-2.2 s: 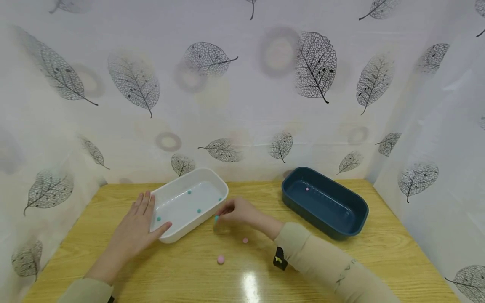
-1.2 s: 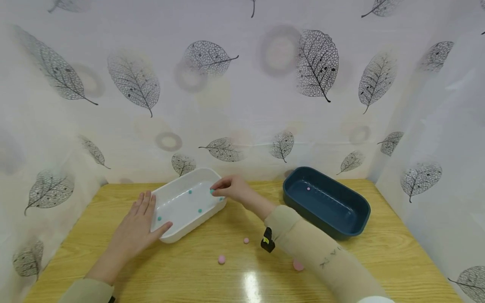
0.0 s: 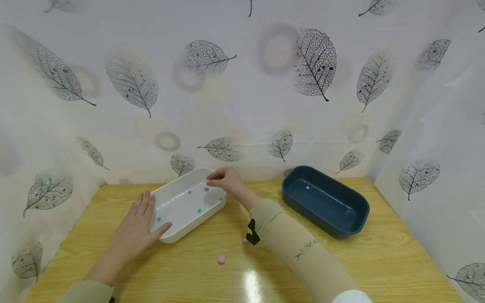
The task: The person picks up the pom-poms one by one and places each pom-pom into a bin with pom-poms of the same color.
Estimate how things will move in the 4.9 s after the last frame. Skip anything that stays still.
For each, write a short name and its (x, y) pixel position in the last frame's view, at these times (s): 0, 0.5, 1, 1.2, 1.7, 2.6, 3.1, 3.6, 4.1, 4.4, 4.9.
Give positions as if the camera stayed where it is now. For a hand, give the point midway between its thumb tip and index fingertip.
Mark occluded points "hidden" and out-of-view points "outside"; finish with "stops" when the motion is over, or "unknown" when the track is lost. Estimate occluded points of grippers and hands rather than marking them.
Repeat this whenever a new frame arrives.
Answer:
right hand: (206, 182) (207, 180) (218, 177) (224, 176) (239, 175) (287, 174) (321, 179) (349, 187) (354, 202) unknown

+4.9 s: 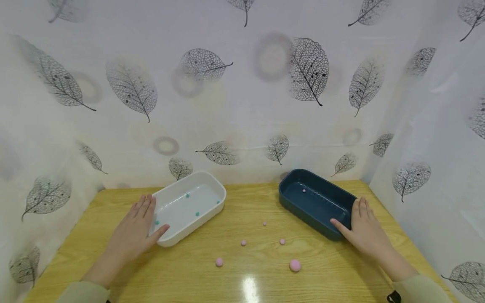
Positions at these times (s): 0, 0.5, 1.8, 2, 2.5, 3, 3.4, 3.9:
left hand: (160, 212) (168, 211) (208, 242) (212, 246) (219, 255) (222, 259) stops

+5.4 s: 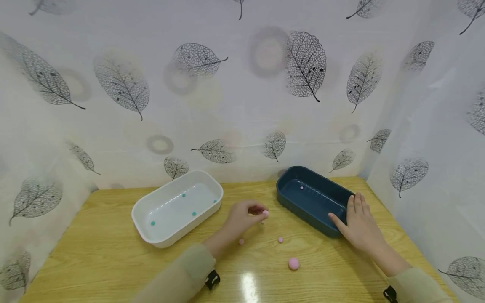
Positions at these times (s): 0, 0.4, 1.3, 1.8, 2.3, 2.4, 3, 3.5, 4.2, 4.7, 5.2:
medium pink pom-pom: (266, 214) (278, 201) (295, 186) (295, 183) (311, 188) stops
left hand: (268, 213) (280, 201) (295, 186) (295, 182) (293, 182) (292, 182) (276, 186) (267, 202) (264, 218) (264, 222) (263, 223)

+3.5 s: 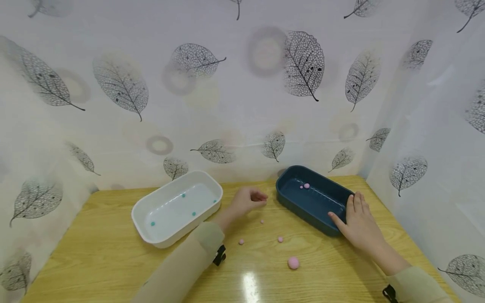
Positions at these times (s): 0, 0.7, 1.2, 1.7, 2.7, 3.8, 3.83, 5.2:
tiny pink pom-pom: (262, 221) (262, 221) (262, 221) (263, 221) (264, 216) (281, 194) (282, 193) (297, 181)
left hand: (267, 201) (264, 217) (263, 221) (263, 223) (264, 217) (282, 195) (283, 195) (295, 183)

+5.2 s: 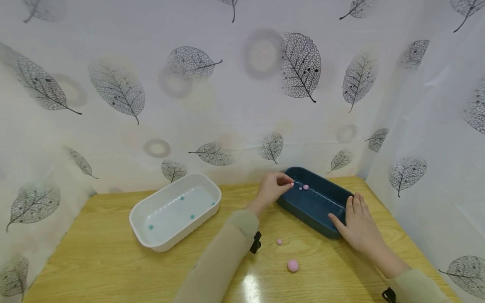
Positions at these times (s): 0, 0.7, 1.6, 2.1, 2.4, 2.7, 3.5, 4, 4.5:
tiny pink pom-pom: (293, 183) (319, 215) stops
left hand: (293, 184) (292, 183) (278, 185) (265, 192) (258, 201) (252, 207) (242, 228) (243, 242) (243, 248)

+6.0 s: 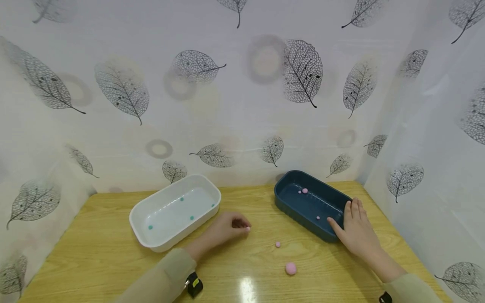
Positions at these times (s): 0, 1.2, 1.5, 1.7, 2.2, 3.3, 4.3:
small pink pom-pom: (248, 228) (277, 204) (283, 197) (286, 193) (289, 188) (297, 208) (297, 208)
left hand: (250, 230) (279, 204) (284, 197) (288, 194) (291, 187) (294, 187) (288, 198)

